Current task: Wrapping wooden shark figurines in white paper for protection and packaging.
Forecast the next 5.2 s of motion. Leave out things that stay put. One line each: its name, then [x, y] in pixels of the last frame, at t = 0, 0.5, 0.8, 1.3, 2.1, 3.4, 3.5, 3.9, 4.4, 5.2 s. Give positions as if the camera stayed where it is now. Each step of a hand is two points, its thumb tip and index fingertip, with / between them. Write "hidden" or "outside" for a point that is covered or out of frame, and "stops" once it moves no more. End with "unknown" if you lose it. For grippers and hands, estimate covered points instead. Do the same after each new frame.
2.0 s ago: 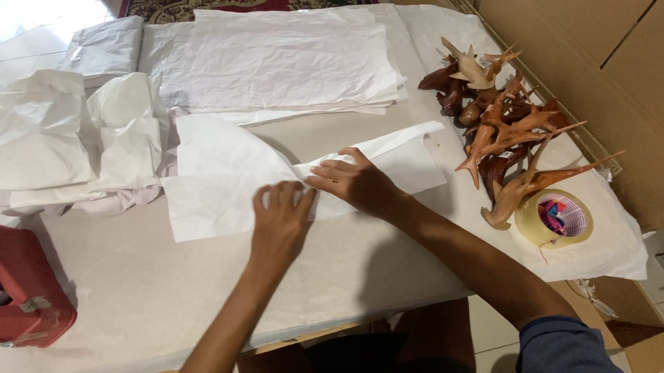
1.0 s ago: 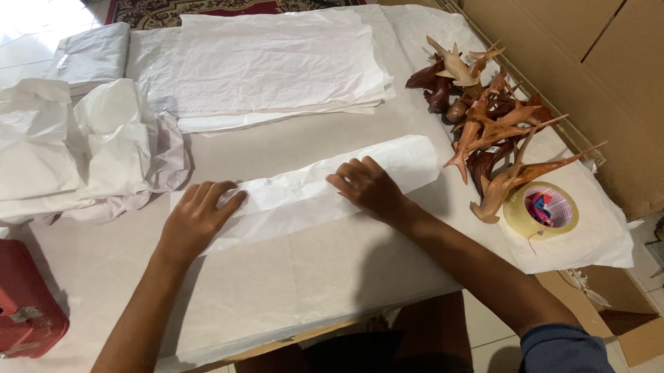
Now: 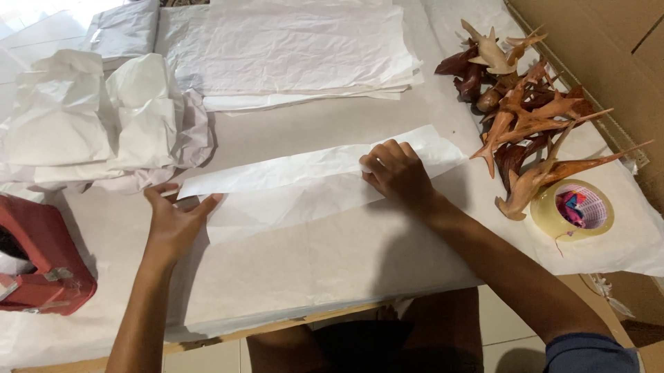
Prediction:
white wrapping paper sheet: [311, 184] [314, 185] [315, 184] [317, 184] [324, 179] [325, 186] [327, 184] [326, 187] [323, 182] [311, 183]
left hand: [220, 198]/[174, 189] [224, 190]/[212, 207] [212, 194]/[207, 203] [201, 196]/[201, 197] [334, 199]/[335, 162] [316, 203]/[333, 175] [317, 202]/[333, 174] [318, 203]/[333, 175] [315, 203]/[331, 176] [385, 178]/[385, 143]
right hand: [365, 166]/[369, 168] [368, 164]/[372, 167] [369, 167]/[370, 168] [372, 176]/[368, 177] [371, 177]/[367, 177] [397, 177]/[415, 150] [406, 172]/[424, 148] [447, 196]/[438, 189] [418, 157]/[413, 160] [409, 151]/[407, 155]

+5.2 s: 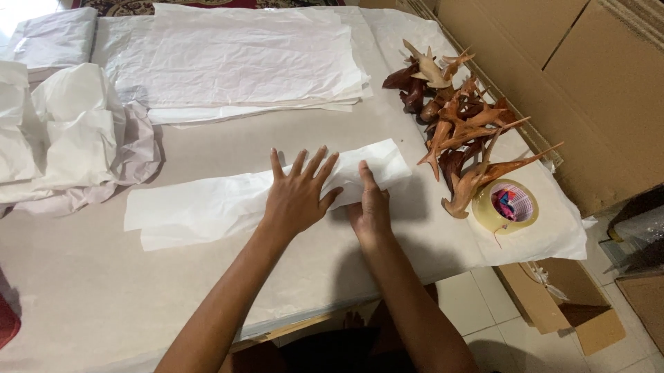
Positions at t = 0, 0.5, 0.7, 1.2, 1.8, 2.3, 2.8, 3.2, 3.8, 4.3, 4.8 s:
white wrapping paper sheet: [268, 197] [265, 199] [263, 197] [264, 198] [265, 199] [254, 199] [248, 197] [245, 194] [240, 192] [252, 191] [250, 191]
left hand: [340, 188]/[339, 154] [337, 192]/[334, 157] [337, 193]/[332, 156] [329, 194]/[336, 155] [334, 196]/[348, 163] [315, 202]/[326, 175] [312, 204]/[297, 201] [315, 190]/[312, 162] [306, 199]/[309, 172] [157, 194]/[104, 198] [218, 178]/[200, 189]
right hand: [361, 162]/[361, 166] [347, 156]/[358, 154] [345, 163]/[353, 159] [341, 144]/[355, 166] [350, 159]/[361, 158] [347, 172]/[340, 139] [338, 190]/[308, 165] [333, 203]/[310, 169] [315, 201]/[309, 172] [315, 202]/[306, 178] [313, 200]/[304, 178]

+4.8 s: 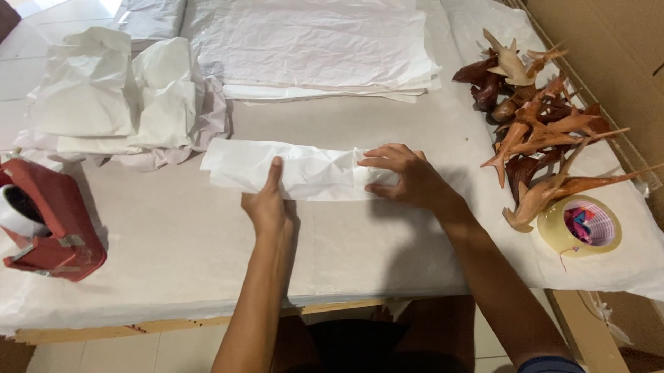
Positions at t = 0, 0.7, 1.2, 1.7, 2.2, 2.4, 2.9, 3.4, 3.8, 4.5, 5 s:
white wrapping paper sheet: [308, 172] [312, 171] [341, 163] [348, 164] [357, 165] [358, 169] [358, 173] [356, 171] [352, 174] [348, 180] [328, 182]
left hand: [282, 155]/[264, 163] [284, 163]/[269, 173] [310, 180]/[318, 133] [319, 192]/[354, 163] [347, 179]/[355, 175] [353, 178]/[366, 166] [353, 189]/[370, 158] [348, 179]/[355, 152] [348, 189]/[352, 154] [339, 171]/[347, 161] [319, 199]/[323, 166]
right hand: [367, 189]/[361, 166] [368, 190]/[362, 165] [369, 188]/[348, 168] [365, 189]/[362, 156] [369, 188]/[365, 135] [369, 190]/[362, 135] [357, 191]/[356, 152] [357, 191]/[359, 141] [358, 196]/[355, 157] [359, 193]/[356, 165] [335, 199]/[328, 165]

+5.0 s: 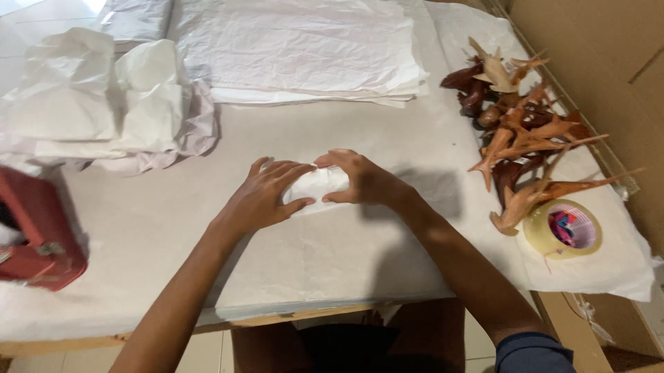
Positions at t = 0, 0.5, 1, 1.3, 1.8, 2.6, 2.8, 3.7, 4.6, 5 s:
white wrapping paper sheet: [319, 185] [294, 188] [303, 186] [309, 189] [313, 191] stops
left hand: [309, 202]/[314, 169] [292, 195]/[286, 173] [295, 199]/[291, 173] [303, 202]/[302, 174] [305, 204]/[305, 177] stops
right hand: [325, 202]/[318, 168] [257, 171]/[245, 141] outside outside outside outside outside/[2, 300] [13, 287]/[49, 274] outside/[0, 280] outside/[12, 278]

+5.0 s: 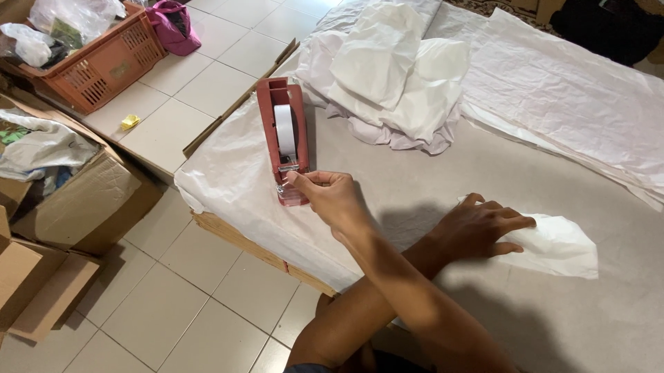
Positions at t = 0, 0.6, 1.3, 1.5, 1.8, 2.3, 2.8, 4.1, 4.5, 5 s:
white wrapping paper sheet: [537, 243] [541, 244] [544, 246] [546, 245] [546, 246] [549, 248] [549, 250] [516, 233] [524, 237] [530, 237]
strip of clear tape: hidden hidden hidden hidden hidden [298, 181] [300, 187] [565, 215] [556, 216] [560, 211]
left hand: [520, 249]/[533, 225] [519, 252]/[533, 227] [520, 250]/[535, 227] [523, 249]/[538, 225] [523, 250]/[537, 225] [525, 251]/[539, 225] [526, 253]/[541, 227] [492, 238]/[523, 204] [499, 243]/[527, 211] [498, 243]/[525, 211]
right hand: [289, 175]/[291, 181] [297, 174]/[296, 182] [296, 178]/[295, 184] [301, 179]/[298, 185] [300, 178]/[300, 183] [300, 176]/[299, 183] [304, 186]/[305, 191] [565, 222]/[549, 217] [558, 230]/[542, 221] [564, 230]/[544, 214]

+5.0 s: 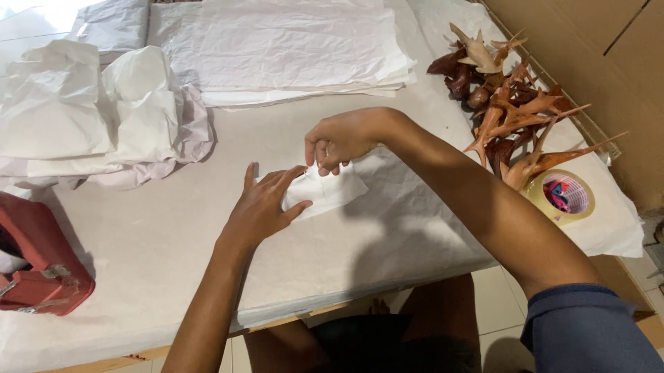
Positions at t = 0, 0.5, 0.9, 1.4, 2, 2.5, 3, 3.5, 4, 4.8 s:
strip of clear tape: [316, 157] [316, 152] [317, 151] [319, 146] [319, 142] [324, 135] [321, 149] [328, 146] [320, 178] [321, 179]
left hand: [305, 206]/[305, 168] [306, 205]/[304, 163] [308, 205]/[312, 170] [310, 203]/[317, 176] [308, 206]/[311, 169] [307, 207]/[305, 169] [309, 204]/[315, 174] [309, 203]/[319, 176] [309, 202]/[317, 177] [312, 188]/[315, 180]
right hand: [326, 171]/[312, 165] [323, 174]/[313, 155] [327, 179]/[315, 157] [329, 173]/[317, 150] [327, 164]/[316, 144] [331, 156]/[320, 138] [327, 171]/[318, 151] [334, 161]/[326, 144] [334, 199]/[324, 182] [329, 185]/[324, 176]

